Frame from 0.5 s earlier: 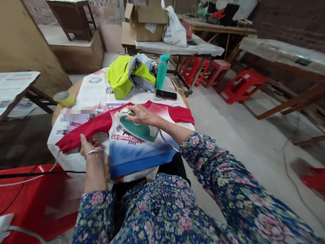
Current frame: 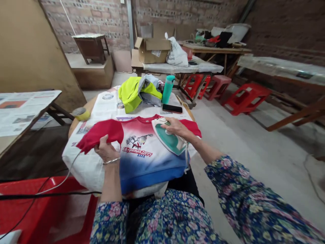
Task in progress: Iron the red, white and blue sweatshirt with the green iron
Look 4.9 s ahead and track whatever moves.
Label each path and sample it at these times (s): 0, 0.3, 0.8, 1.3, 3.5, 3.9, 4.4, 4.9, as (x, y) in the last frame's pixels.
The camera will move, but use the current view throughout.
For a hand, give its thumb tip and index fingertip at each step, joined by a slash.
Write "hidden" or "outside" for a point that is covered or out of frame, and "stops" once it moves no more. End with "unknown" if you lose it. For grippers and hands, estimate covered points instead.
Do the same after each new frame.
green and white iron: (169, 136) (186, 141) (157, 147) (145, 126) (148, 156) (147, 170) (184, 146) (162, 133)
red, white and blue sweatshirt: (146, 149) (155, 148) stops
left hand: (103, 136)/(101, 138) (146, 156)/(148, 152) (161, 177)/(165, 163) (163, 178)/(167, 166) unknown
right hand: (160, 127)/(160, 126) (182, 131)/(179, 128) (152, 145)/(145, 135) (138, 122)/(136, 118) (136, 155)/(133, 149) (140, 183)/(131, 175) (177, 140)/(172, 132) (155, 127)/(152, 124)

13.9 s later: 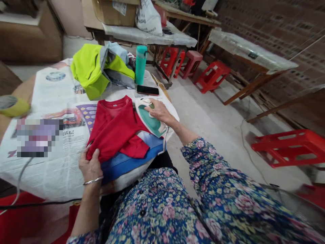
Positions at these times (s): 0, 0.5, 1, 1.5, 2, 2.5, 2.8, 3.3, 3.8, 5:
green and white iron: (151, 117) (156, 135) (156, 135) (156, 135) (158, 135) (156, 130) (145, 124) (139, 113) (169, 145) (175, 161)
left hand: (98, 150)/(90, 147) (134, 110)/(126, 104) (124, 103)/(124, 100) (124, 103)/(126, 99) (131, 119)/(128, 113) (123, 125)/(121, 113) (124, 136)/(126, 133) (125, 134)/(126, 132) (124, 132)/(124, 129) (123, 131)/(123, 128)
right hand: (143, 109)/(142, 104) (150, 132)/(147, 121) (150, 133)/(146, 123) (151, 133)/(147, 124) (154, 128)/(152, 120) (152, 125)/(149, 115) (138, 119)/(133, 114) (131, 106)/(130, 103) (165, 141)/(159, 131) (169, 156)/(161, 146)

